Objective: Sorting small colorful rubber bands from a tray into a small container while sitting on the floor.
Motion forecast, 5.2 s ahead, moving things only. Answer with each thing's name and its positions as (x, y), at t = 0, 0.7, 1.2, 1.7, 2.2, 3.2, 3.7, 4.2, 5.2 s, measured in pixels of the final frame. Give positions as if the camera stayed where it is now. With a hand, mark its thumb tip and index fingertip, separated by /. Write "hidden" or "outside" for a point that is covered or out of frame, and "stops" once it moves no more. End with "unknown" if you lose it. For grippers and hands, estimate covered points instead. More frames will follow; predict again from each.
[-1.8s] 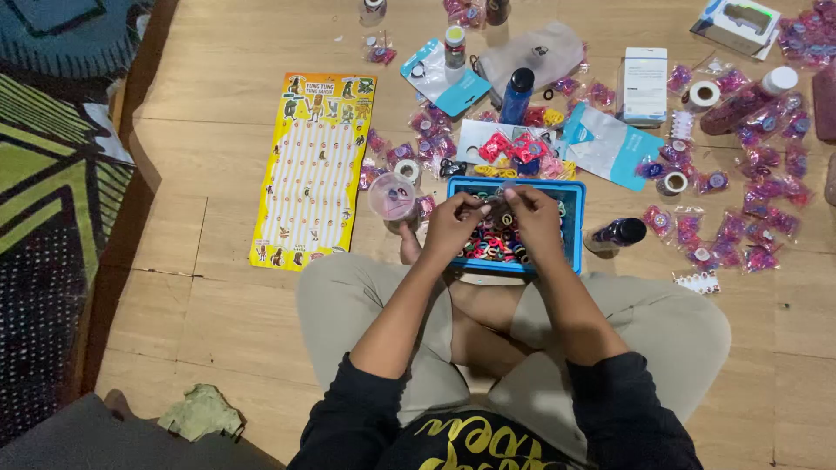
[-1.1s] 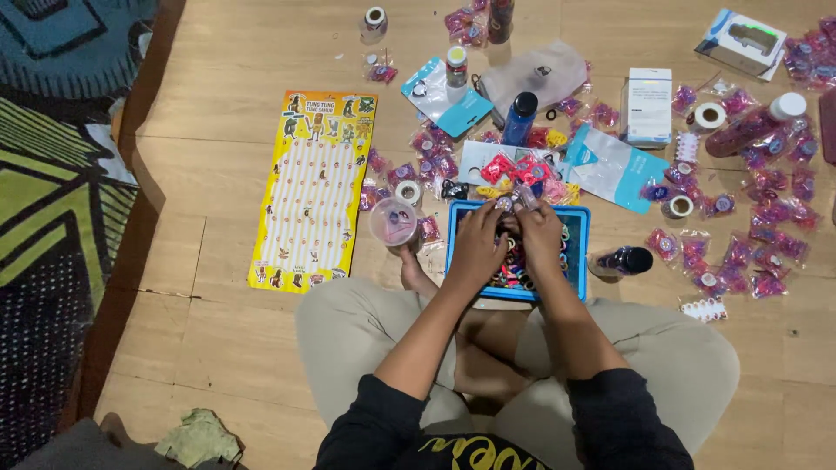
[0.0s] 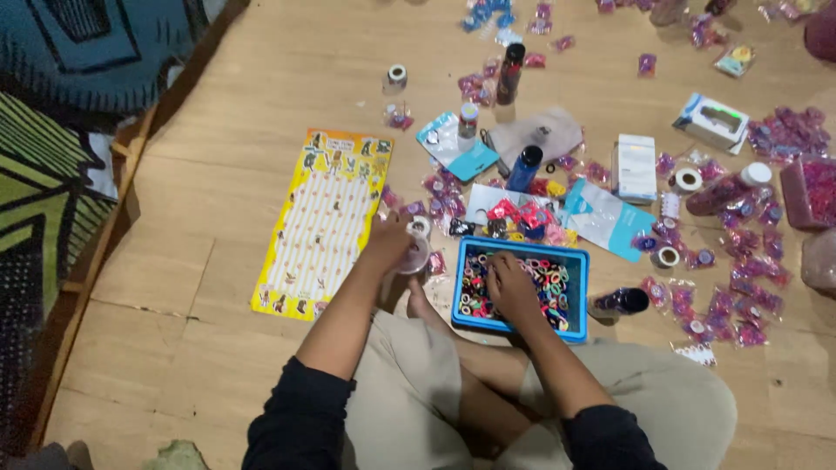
small clear plastic bag: (438, 220) (390, 206) (494, 251) (500, 260) (494, 260) (499, 269) (494, 267) (498, 264) (491, 262)
left hand: (412, 247)/(409, 244) (405, 236)/(405, 235) (476, 252)/(482, 241) (480, 260)/(485, 253) (481, 258)/(477, 257) (495, 270)/(491, 264) (490, 266)/(491, 258) (498, 279)/(508, 243) (495, 270)/(493, 249)
right hand: (489, 269)/(485, 263) (498, 265)/(488, 263) (513, 260)/(508, 247) (517, 257)/(517, 253) (506, 265)/(508, 261) (498, 266)/(492, 261) (501, 275)/(496, 263) (508, 269)/(506, 260) (499, 265)/(498, 259)

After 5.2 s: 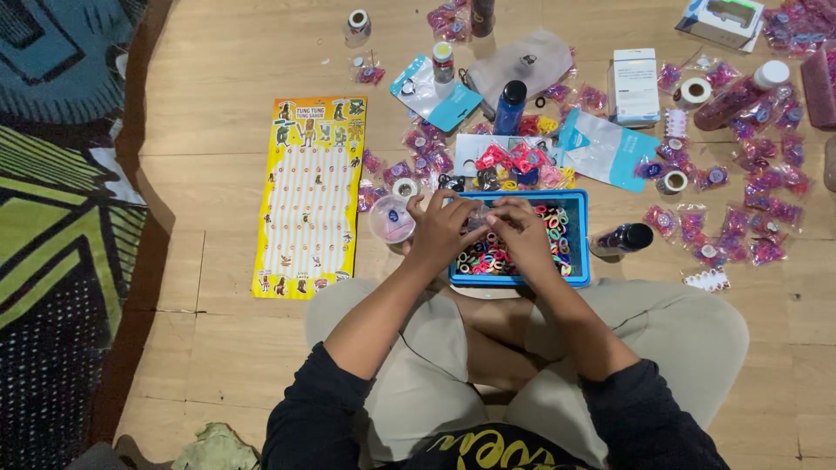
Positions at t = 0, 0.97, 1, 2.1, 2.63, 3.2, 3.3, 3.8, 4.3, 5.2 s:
small clear plastic bag: (479, 218) (481, 218) (482, 218) (485, 205) (487, 204) (478, 219) (478, 221) (468, 204) (421, 179) (469, 166)
left hand: (484, 227)/(479, 204) (488, 228)/(483, 203) (488, 228)/(484, 203) (471, 210)/(473, 204) (472, 220)/(467, 184) (487, 231)/(481, 199) (490, 233)/(482, 205) (483, 208)/(476, 196) (423, 189)/(412, 157) (486, 171)/(472, 151)
right hand: (488, 221)/(487, 214) (488, 218)/(485, 217) (488, 217)/(484, 217) (505, 211)/(506, 203) (508, 206)/(510, 202) (485, 223)/(489, 216) (486, 223)/(488, 215) (581, 198)/(581, 186) (525, 258)/(522, 252) (494, 228)/(492, 220)

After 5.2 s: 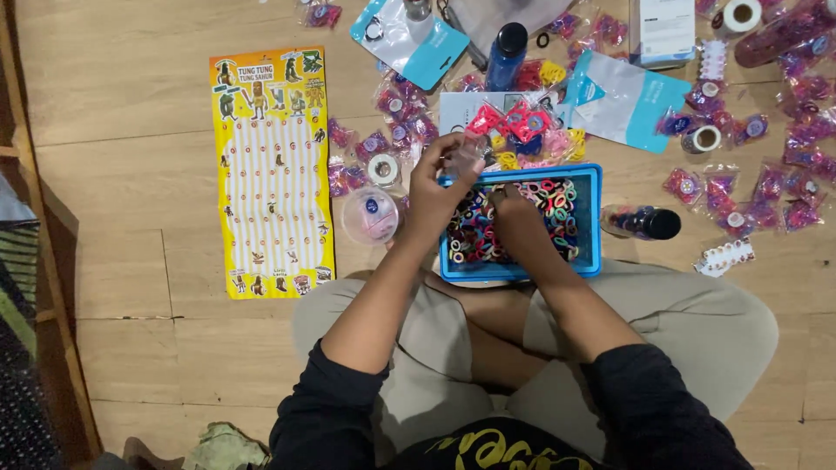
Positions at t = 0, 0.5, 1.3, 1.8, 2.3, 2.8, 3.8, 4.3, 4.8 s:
small clear plastic bag: (464, 159) (479, 163) (477, 164) (479, 164) (482, 165) (476, 169) (469, 162) (468, 162) (492, 180)
brown rubber band: hidden hidden hidden hidden hidden (478, 211) (509, 183) (507, 186) (514, 174)
left hand: (486, 167)/(466, 138) (504, 172)/(487, 142) (500, 172)/(487, 147) (502, 172)/(488, 146) (506, 175)/(493, 145) (494, 178)/(481, 149) (486, 175)/(469, 145) (486, 177)/(470, 143) (500, 195)/(495, 160)
right hand: (494, 208)/(491, 199) (488, 200)/(493, 199) (474, 220)/(483, 221) (477, 240)/(474, 227) (470, 226)/(470, 221) (472, 214)/(470, 210) (511, 183)/(504, 176) (505, 185)/(498, 179) (518, 176)/(519, 165)

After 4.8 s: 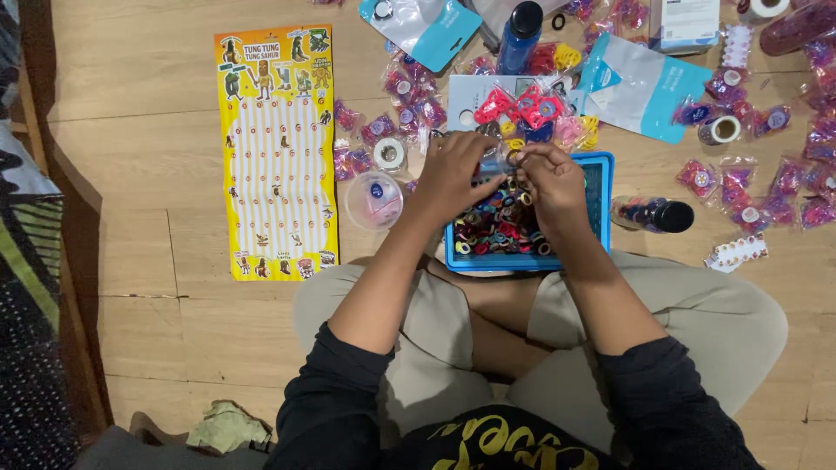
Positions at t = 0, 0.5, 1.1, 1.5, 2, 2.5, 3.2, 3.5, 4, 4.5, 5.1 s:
small clear plastic bag: (494, 164) (498, 168) (497, 169) (488, 160) (466, 140) (463, 140) (476, 149) (477, 151) stops
left hand: (502, 179)/(497, 143) (507, 184)/(502, 146) (505, 181)/(503, 150) (502, 176)/(498, 142) (488, 142)/(477, 119) (485, 141)/(476, 119) (505, 159)/(496, 134) (503, 157)/(497, 132) (501, 159)/(495, 134) (502, 164)/(495, 140) (504, 164)/(496, 142)
right hand: (521, 160)/(522, 149) (526, 153)/(536, 145) (513, 166)/(509, 159) (545, 145)/(527, 153) (469, 208)/(470, 202) (498, 193)/(494, 191) (517, 223)/(511, 191) (487, 230)/(479, 223) (499, 220)/(487, 215) (512, 223)/(512, 226) (544, 196)/(545, 198)

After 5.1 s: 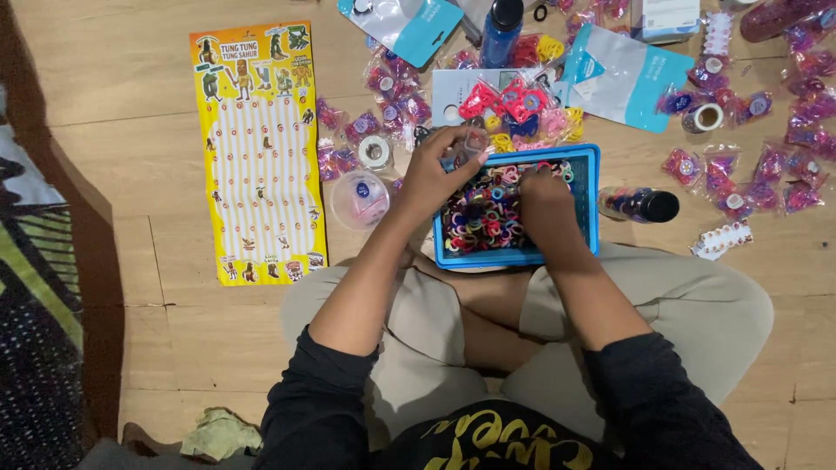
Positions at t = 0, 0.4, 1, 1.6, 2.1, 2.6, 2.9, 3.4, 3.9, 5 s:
small clear plastic bag: (465, 149) (463, 149) (462, 151) (467, 166) (507, 198) (503, 216) (507, 221) (499, 210) (504, 205) (433, 178)
left hand: (489, 156)/(481, 135) (486, 159)/(483, 134) (485, 161)/(480, 134) (487, 184)/(483, 154) (515, 214)/(516, 175) (519, 221)/(516, 187) (519, 226)/(515, 191) (514, 219)/(508, 188) (517, 211)/(512, 181) (426, 180)/(441, 163)
right hand: (532, 187)/(533, 189) (487, 198)/(487, 198) (496, 187)/(487, 185) (513, 191)/(514, 190) (529, 186)/(535, 170) (523, 208)/(523, 204) (525, 213)/(517, 217) (508, 203)/(497, 200) (516, 189)/(524, 184) (525, 197)/(539, 172)

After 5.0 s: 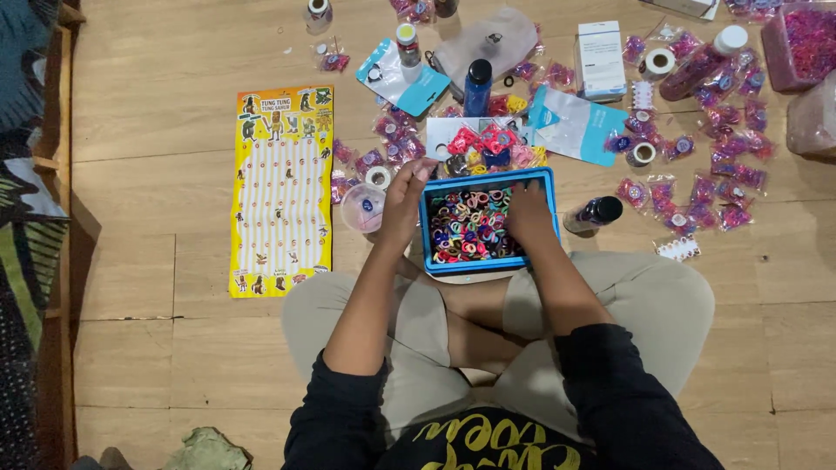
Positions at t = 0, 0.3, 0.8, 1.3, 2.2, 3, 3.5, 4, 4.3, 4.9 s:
small clear plastic bag: (426, 170) (419, 167) (436, 174) (461, 206) (460, 212) (457, 204) (458, 203) (460, 203) (460, 204) (458, 197)
left hand: (421, 170)/(432, 159) (424, 173)/(424, 151) (454, 185)/(445, 161) (475, 218)/(468, 197) (468, 228)/(457, 214) (469, 218)/(461, 201) (467, 217)/(459, 200) (468, 214)/(459, 198) (468, 216)/(459, 199) (470, 204)/(469, 188)
right hand: (505, 215)/(516, 195) (498, 223)/(488, 214) (508, 239)/(512, 235) (511, 207)/(506, 207) (494, 227)/(496, 229) (514, 246)/(518, 228) (507, 205)/(506, 195) (512, 208)/(518, 208) (491, 242)/(495, 239) (511, 202)/(505, 204)

